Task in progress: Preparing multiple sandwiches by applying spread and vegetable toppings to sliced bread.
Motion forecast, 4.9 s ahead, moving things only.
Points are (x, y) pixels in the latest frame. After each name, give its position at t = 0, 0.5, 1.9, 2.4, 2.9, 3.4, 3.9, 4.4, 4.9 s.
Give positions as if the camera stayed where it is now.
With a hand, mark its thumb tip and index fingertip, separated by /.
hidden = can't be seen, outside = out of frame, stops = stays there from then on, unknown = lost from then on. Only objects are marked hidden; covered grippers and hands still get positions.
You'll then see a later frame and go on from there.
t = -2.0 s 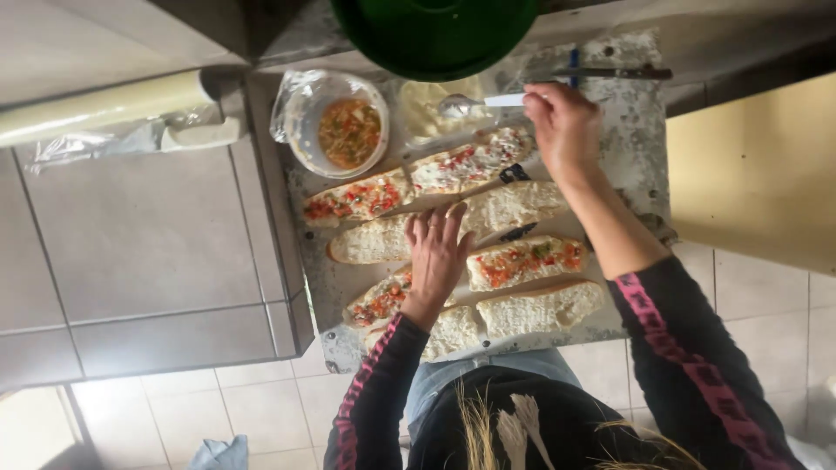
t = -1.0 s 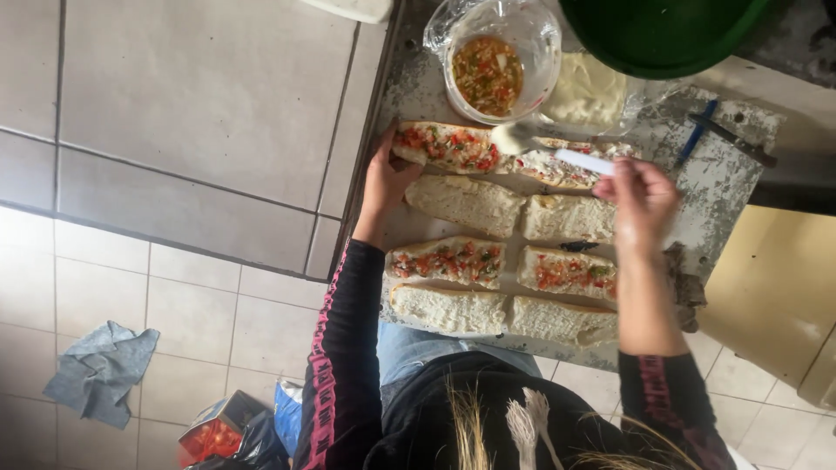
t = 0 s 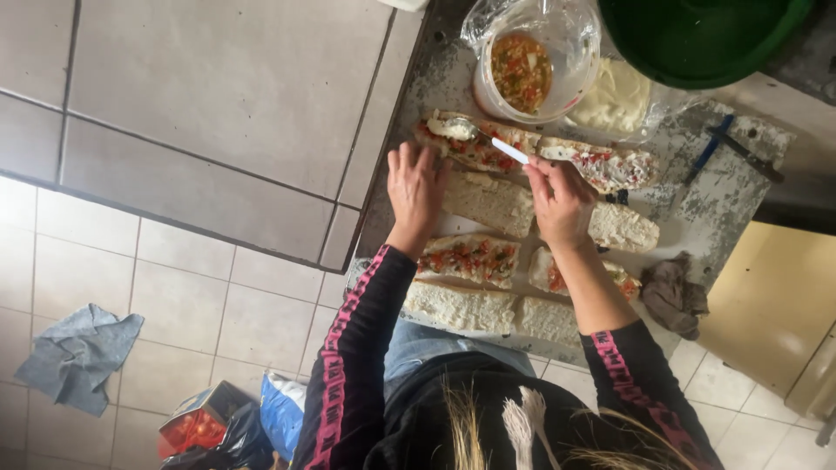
white-handled metal spoon: (496, 142) (502, 142) (492, 151) (517, 161) (488, 149) (482, 152) (481, 151) (495, 154) (542, 172)
left hand: (449, 161)/(434, 144) (453, 140)/(442, 138) (436, 176)/(415, 131) (442, 165)/(429, 109) (446, 165)/(426, 114) (447, 166)/(428, 113) (445, 165)/(425, 117) (434, 159)/(428, 115) (444, 165)/(434, 108)
right hand: (527, 163)/(536, 163) (531, 164)/(542, 163) (528, 160)/(534, 154) (538, 170)/(546, 171) (514, 154)/(515, 158) (511, 156)/(515, 157) (510, 158)/(512, 160) (522, 166)/(523, 165) (564, 191)/(564, 190)

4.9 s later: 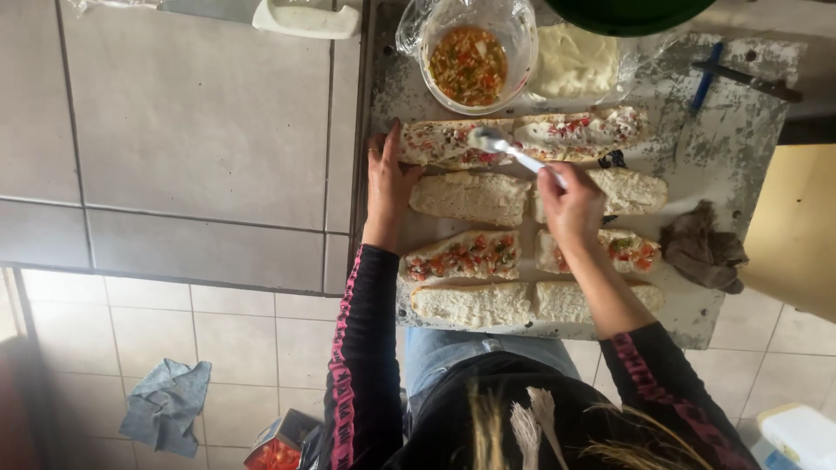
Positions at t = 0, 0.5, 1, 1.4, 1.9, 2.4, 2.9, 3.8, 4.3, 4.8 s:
white-handled metal spoon: (516, 154) (542, 152) (600, 80) (585, 86) (542, 146) (516, 150) (597, 117) (539, 151) (515, 150) (600, 102)
left hand: (421, 169)/(395, 118) (413, 162)/(409, 119) (433, 170)/(426, 113) (432, 162)/(422, 108) (434, 163)/(423, 110) (435, 162)/(425, 110) (436, 163)/(425, 110) (435, 164)/(425, 111) (435, 167)/(426, 114) (426, 159)/(418, 114)
right hand: (542, 168)/(543, 168) (562, 159)/(569, 157) (623, 93)/(623, 93) (612, 91)/(615, 92) (566, 151)/(571, 147) (546, 153)/(545, 153) (631, 129)/(627, 130) (575, 152)/(578, 154) (548, 154)/(546, 154) (636, 116)/(634, 118)

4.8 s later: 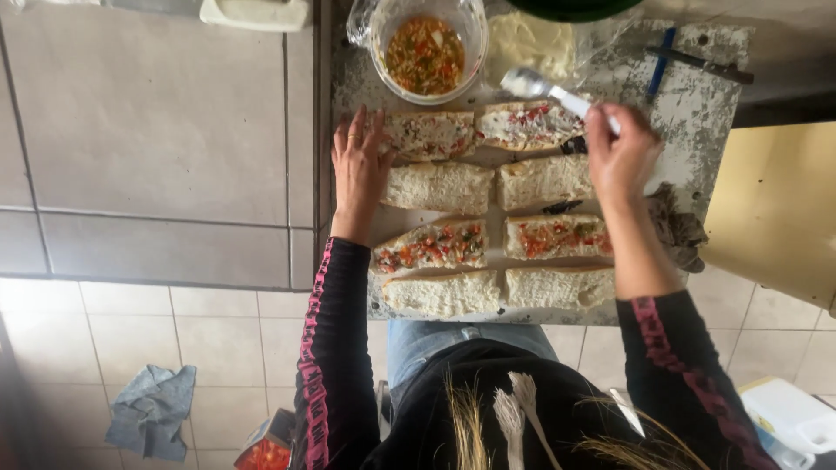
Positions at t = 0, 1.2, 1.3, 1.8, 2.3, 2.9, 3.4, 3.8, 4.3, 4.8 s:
white-handled metal spoon: (559, 94) (571, 69) (572, 70) (574, 93) (555, 95) (505, 164) (456, 257) (546, 318) (559, 281) (558, 318)
baguette half without vegetables: (435, 187) (435, 187) (435, 187) (435, 187) (450, 197) (435, 187) (440, 226) (483, 289) (500, 290) (461, 241)
left hand: (392, 156)/(380, 111) (394, 219)/(376, 199) (427, 262)/(430, 247) outside (413, 217)/(384, 196) (382, 188)/(383, 183) (342, 218)/(414, 195) (407, 257)/(454, 220) (445, 275)/(494, 240) (389, 228)/(446, 196)
right hand: (593, 107)/(592, 108) (596, 71)/(594, 75) (595, 83)/(595, 86) (607, 104)/(601, 107) (587, 96)/(582, 101) (544, 172)/(541, 169) (495, 284)/(503, 272) (600, 321)/(603, 311) (609, 279)/(603, 270) (605, 317)/(598, 308)

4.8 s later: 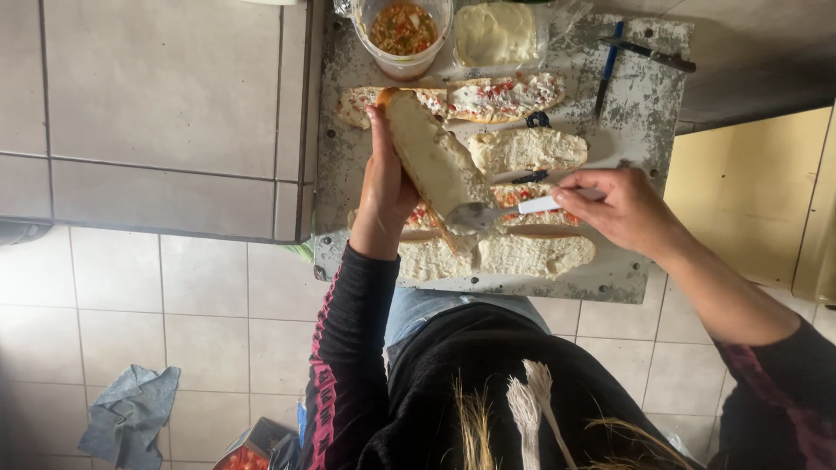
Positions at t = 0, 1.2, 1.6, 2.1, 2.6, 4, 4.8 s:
white-handled metal spoon: (520, 208) (498, 40) (488, 113) (492, 156) (463, 133) (500, 107) (532, 144)
baguette half without vegetables: (435, 166) (366, 136) (379, 115) (375, 117) (392, 132) (344, 131) (387, 145)
left hand: (365, 113)/(418, 102) (298, 114)/(337, 98) (304, 96)/(346, 74) (298, 114)/(338, 81) (313, 108)/(368, 87) (278, 142)/(303, 112) (348, 147)/(354, 139)
right hand: (561, 198)/(555, 194) (528, 36)/(528, 45) (529, 111)/(536, 108) (528, 157)/(530, 154) (497, 125)/(503, 114) (538, 90)/(535, 95) (557, 144)/(558, 143)

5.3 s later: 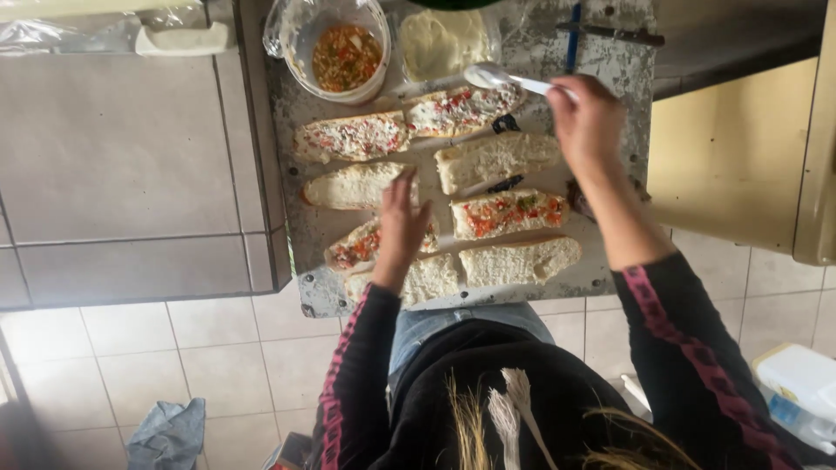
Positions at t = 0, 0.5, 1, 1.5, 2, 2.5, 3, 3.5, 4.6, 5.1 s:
white-handled metal spoon: (517, 81) (459, 58) (503, 86) (531, 168) (552, 178) (494, 188) (515, 173) (581, 160) (445, 80) (573, 170)
left hand: (422, 199)/(408, 166) (434, 194)/(447, 142) (454, 197)/(447, 142) (457, 201)/(444, 142) (459, 198)/(446, 147) (460, 199)/(448, 140) (460, 200)/(449, 142) (456, 198)/(444, 142) (454, 199)/(445, 137) (452, 194)/(451, 137)
right hand: (554, 88)/(554, 87) (484, 61)/(482, 59) (536, 97)/(531, 95) (549, 183)/(548, 182) (574, 193)/(572, 190) (521, 196)/(515, 198) (547, 188)/(543, 184) (611, 169)/(606, 169) (469, 104)/(461, 97) (592, 192)/(590, 185)

